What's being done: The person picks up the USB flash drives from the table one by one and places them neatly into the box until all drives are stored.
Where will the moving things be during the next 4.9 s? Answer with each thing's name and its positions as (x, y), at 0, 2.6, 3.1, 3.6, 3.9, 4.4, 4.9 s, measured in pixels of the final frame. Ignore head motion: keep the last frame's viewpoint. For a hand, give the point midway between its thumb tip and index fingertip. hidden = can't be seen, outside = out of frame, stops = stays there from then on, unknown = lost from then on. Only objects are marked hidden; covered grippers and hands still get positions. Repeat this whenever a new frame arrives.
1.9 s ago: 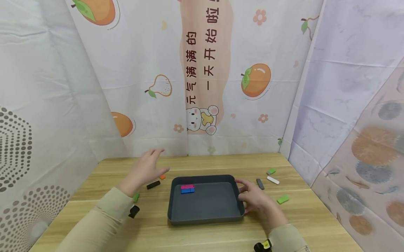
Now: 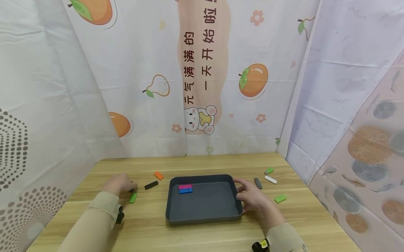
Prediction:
gray USB flash drive: (131, 189) hidden hidden (138, 170) (144, 166) (153, 161) (158, 161)

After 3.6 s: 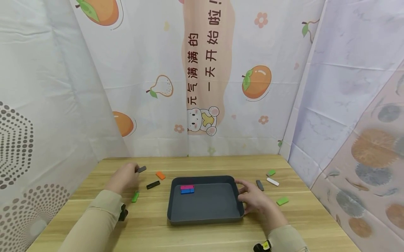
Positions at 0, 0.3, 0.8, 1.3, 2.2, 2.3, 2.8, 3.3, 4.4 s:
gray USB flash drive: (141, 169) (147, 166) (156, 161) (160, 161) (175, 169) (176, 170) (182, 179) (184, 186) (188, 192)
left hand: (135, 175) (141, 170) (150, 164) (155, 165) (170, 172) (171, 174) (176, 183) (179, 189) (183, 196)

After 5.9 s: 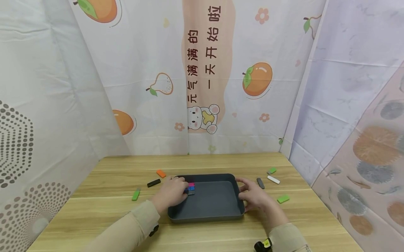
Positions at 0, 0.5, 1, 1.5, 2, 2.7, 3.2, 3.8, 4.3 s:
left hand: (185, 195) (183, 186) (179, 181) (171, 175) (163, 175) (148, 183) (139, 188) (132, 198) (131, 198)

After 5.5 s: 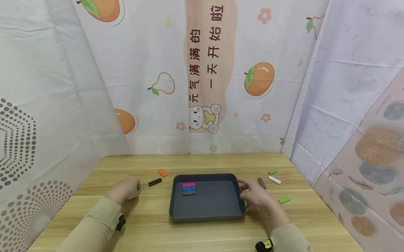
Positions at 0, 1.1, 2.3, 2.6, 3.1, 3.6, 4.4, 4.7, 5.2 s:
green USB flash drive with metal plug: (140, 190) (141, 187) (151, 174) (155, 174) (161, 175) (167, 176) (175, 181) (178, 183) (181, 186)
left hand: (135, 194) (138, 189) (150, 177) (155, 177) (162, 178) (167, 180) (175, 184) (177, 186) (181, 190)

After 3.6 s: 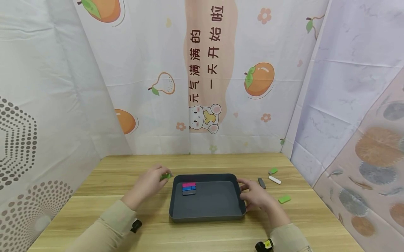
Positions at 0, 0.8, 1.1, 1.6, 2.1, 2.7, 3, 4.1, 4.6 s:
green USB flash drive with metal plug: (167, 176) (176, 181) (178, 183) (182, 186) (185, 189) (186, 192) (187, 193) (189, 195) (190, 196)
left hand: (167, 180) (175, 184) (178, 186) (181, 190) (183, 193) (184, 195) (186, 197) (187, 199) (188, 199)

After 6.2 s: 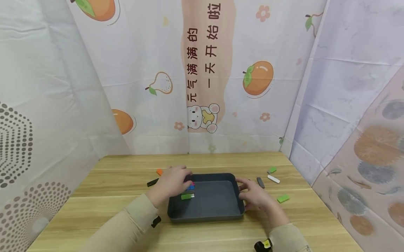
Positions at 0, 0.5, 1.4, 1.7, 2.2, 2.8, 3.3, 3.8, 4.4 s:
left hand: (190, 182) (181, 167) (165, 161) (160, 164) (157, 170) (154, 181) (154, 189) stops

